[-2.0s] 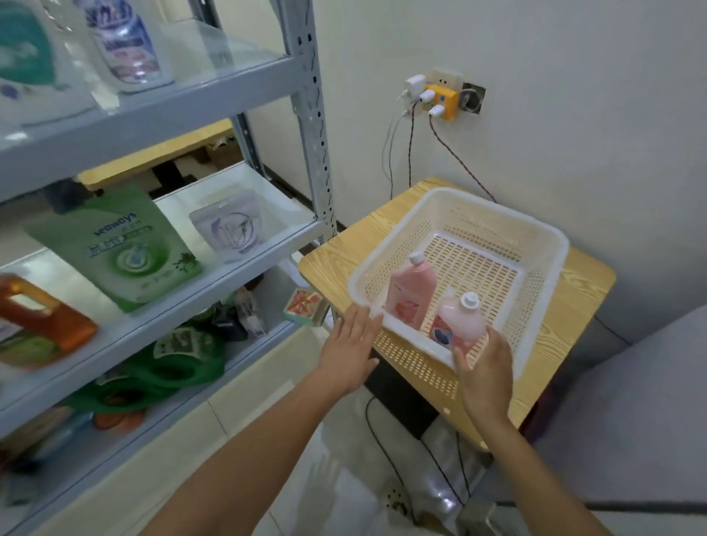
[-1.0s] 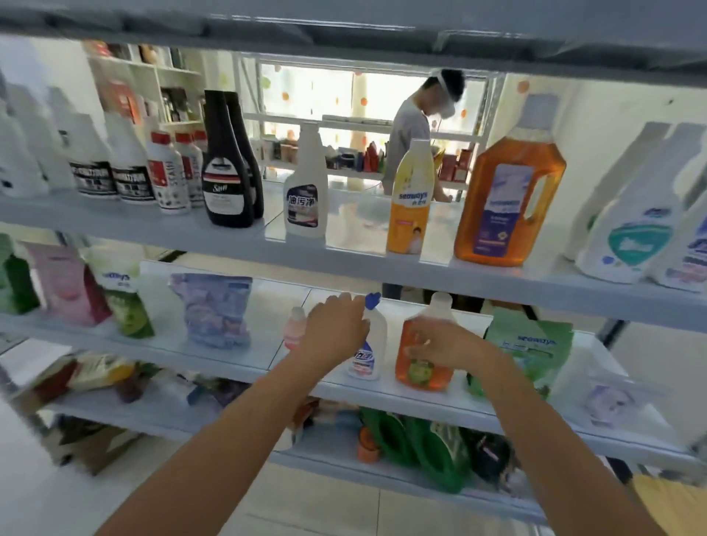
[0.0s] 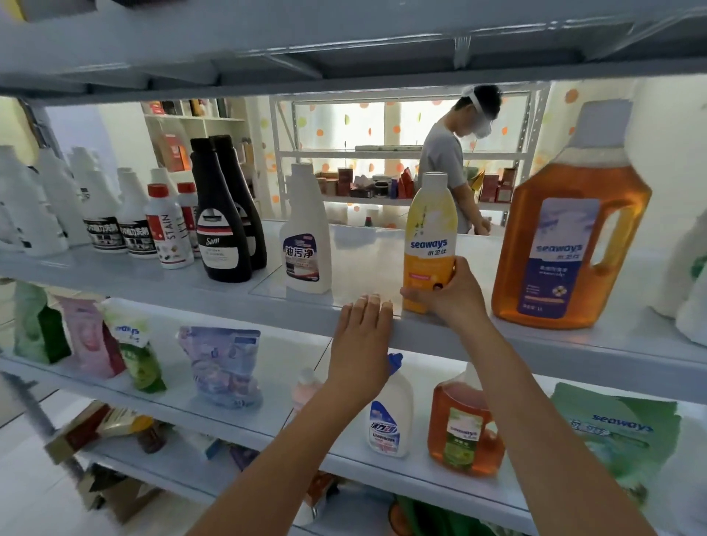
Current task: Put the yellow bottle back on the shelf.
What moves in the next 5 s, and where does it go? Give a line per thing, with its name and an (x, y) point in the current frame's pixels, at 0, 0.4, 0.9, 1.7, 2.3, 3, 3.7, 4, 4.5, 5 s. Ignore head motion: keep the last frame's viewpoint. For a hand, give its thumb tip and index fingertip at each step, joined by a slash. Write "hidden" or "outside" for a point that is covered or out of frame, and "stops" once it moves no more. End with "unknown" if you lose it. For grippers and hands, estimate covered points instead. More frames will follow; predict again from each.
yellow Seaways bottle: (430, 243) (396, 314) (399, 401) (387, 385) (398, 385) (423, 391) (399, 388) (395, 390) (397, 376) (406, 375)
left hand: (383, 363)/(389, 310) (412, 255)/(428, 244) (446, 313)/(438, 325) (386, 310)/(400, 298) (402, 305)/(426, 295) (373, 282)/(397, 268) (435, 319)/(442, 321) (415, 304)/(433, 312) (418, 315)/(421, 294) (432, 297)/(433, 288)
right hand: (399, 286)/(437, 258) (382, 388)/(385, 332) (398, 446)/(369, 407) (354, 445)/(407, 399) (366, 447)/(422, 396) (378, 446)/(439, 405) (362, 457)/(408, 394) (368, 471)/(398, 402) (372, 444)/(416, 386) (367, 438)/(424, 392)

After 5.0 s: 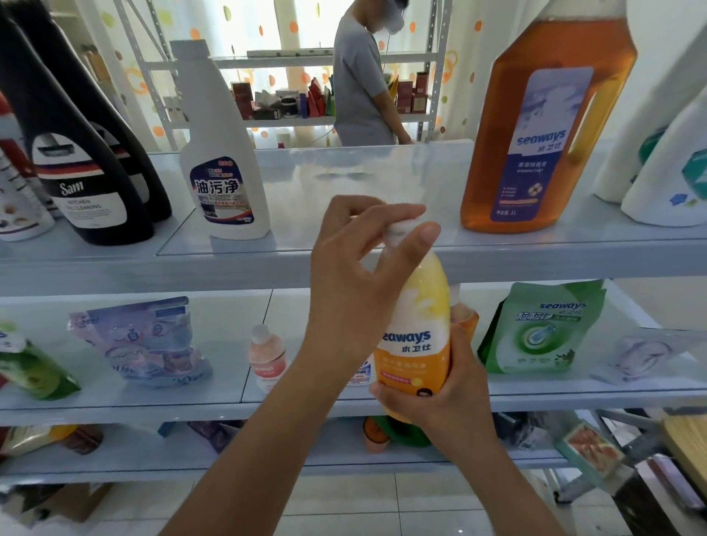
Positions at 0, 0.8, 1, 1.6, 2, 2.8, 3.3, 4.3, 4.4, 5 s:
yellow Seaways bottle: (412, 323) (426, 342) (431, 336) (416, 323) (414, 317) (424, 345) (445, 274) (384, 160) (375, 155) (381, 152)
left hand: (429, 218)/(421, 206) (453, 239)/(440, 236) (440, 224)/(440, 216) (427, 201)/(428, 198) (443, 212)/(424, 194) (464, 208)/(470, 229) (449, 199)/(458, 192) (405, 196)/(360, 135) (399, 181)/(356, 128) (405, 198)/(367, 147)
right hand: (363, 396)/(412, 329) (394, 441)/(402, 346) (402, 433)/(406, 343) (392, 425)/(397, 326) (371, 408)/(402, 330) (408, 405)/(357, 346) (451, 340)/(380, 294) (487, 198)/(535, 168) (493, 189)/(582, 156) (500, 176)/(581, 138)

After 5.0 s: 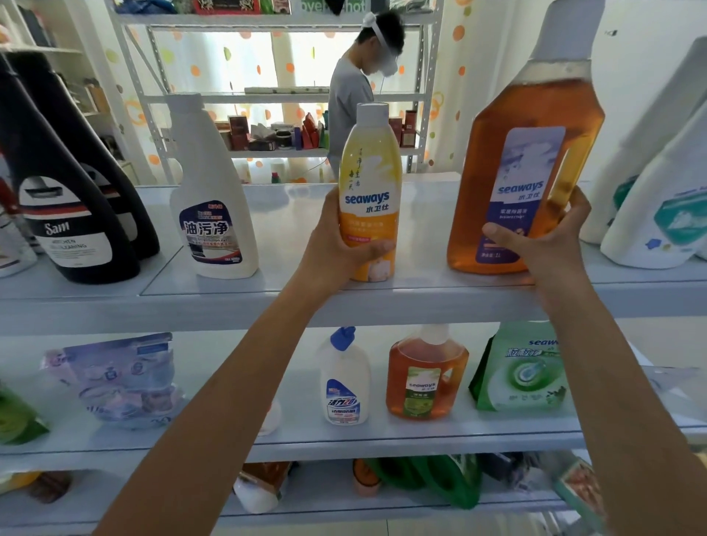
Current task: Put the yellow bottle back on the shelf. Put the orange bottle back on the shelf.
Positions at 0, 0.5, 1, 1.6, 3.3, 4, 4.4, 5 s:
large orange bottle with purple label: (526, 157) (525, 159) (542, 162) (577, 327) (407, 442) (422, 399) (461, 388) (539, 344)
left hand: (392, 240)/(355, 190) (452, 300)/(427, 276) (466, 292)/(438, 250) (559, 301)/(545, 281) (397, 323)/(397, 314) (396, 295)/(385, 265) (359, 309)/(385, 356) (569, 372)/(458, 292)
right hand: (483, 220)/(559, 185) (504, 239)/(528, 202) (518, 249)/(523, 219) (566, 414)/(557, 366) (401, 514)/(399, 405) (417, 465)/(434, 374) (451, 445)/(476, 382) (476, 402)/(508, 388)

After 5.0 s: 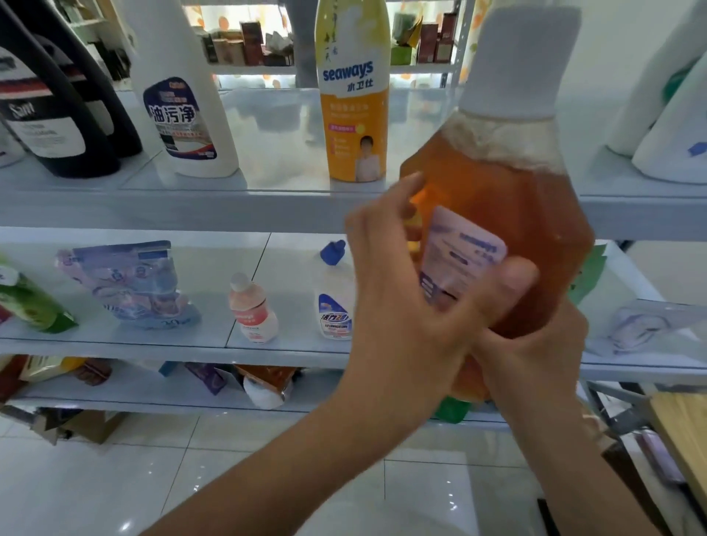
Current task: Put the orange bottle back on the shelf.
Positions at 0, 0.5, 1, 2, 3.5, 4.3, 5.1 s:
large orange bottle with purple label: (497, 221) (418, 227) (422, 277) (454, 283) (513, 287) (524, 301) (540, 247)
left hand: (526, 253)/(424, 174) (435, 239)/(442, 184) (377, 88)/(396, 83) (446, 123)/(455, 54) (508, 76)/(499, 50) (576, 125)/(595, 70) (627, 34)/outside
right hand: (434, 297)/(472, 287) (454, 299)/(499, 189) (436, 377)/(436, 302) (434, 375)/(467, 304) (482, 378)/(509, 329) (454, 374)/(504, 348) (484, 358)/(535, 279)

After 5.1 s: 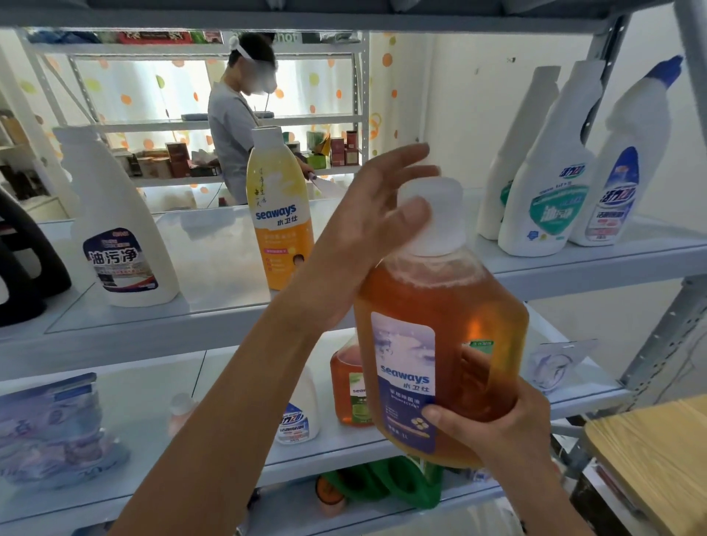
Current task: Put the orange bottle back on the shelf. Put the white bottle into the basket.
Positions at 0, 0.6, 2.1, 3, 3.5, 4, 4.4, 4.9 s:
large orange bottle with purple label: (440, 337) (440, 334) (434, 341) (419, 181) (416, 179) (402, 181) (379, 197) (379, 197)
left hand: (446, 210)/(421, 161) (450, 195)/(393, 125) (452, 202)/(474, 197) (407, 241)/(381, 214) (411, 233)/(378, 203) (399, 252)/(350, 207) (502, 291)/(482, 270) (509, 283)/(482, 268)
right hand: (424, 436)/(446, 359) (420, 431)/(443, 354) (448, 449)/(442, 355) (417, 227)/(434, 200) (417, 221)/(430, 196) (477, 258)/(484, 224) (558, 223)/(591, 169) (533, 232)/(556, 207)

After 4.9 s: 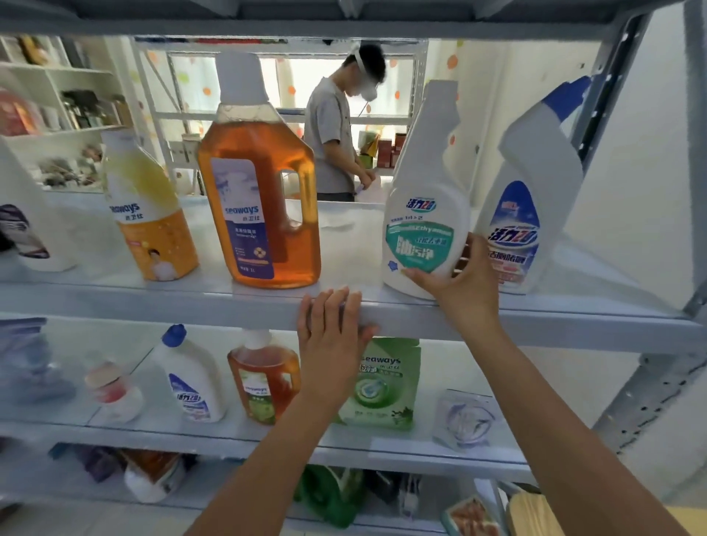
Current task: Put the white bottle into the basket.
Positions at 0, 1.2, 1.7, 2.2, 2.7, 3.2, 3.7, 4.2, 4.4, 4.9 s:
white bottle with teal label: (425, 208) (375, 443) (362, 432) (357, 442) (355, 441) (343, 437) (364, 430) (365, 447) (372, 450) (370, 457)
left hand: (373, 313)/(351, 293) (404, 381)/(400, 362) (368, 354)/(353, 351) (388, 387)/(363, 403) (385, 366)/(361, 394) (369, 319)/(355, 342) (374, 368)/(390, 315) (386, 382)/(391, 333) (390, 378)/(410, 331) (385, 348)/(360, 342)
right hand: (403, 264)/(446, 240) outside/(403, 445) outside/(396, 438) outside/(394, 419) (314, 515)/(410, 401) (323, 475)/(367, 430) (340, 470)/(399, 421) (350, 499)/(406, 439) (350, 507)/(405, 450) (344, 496)/(402, 446)

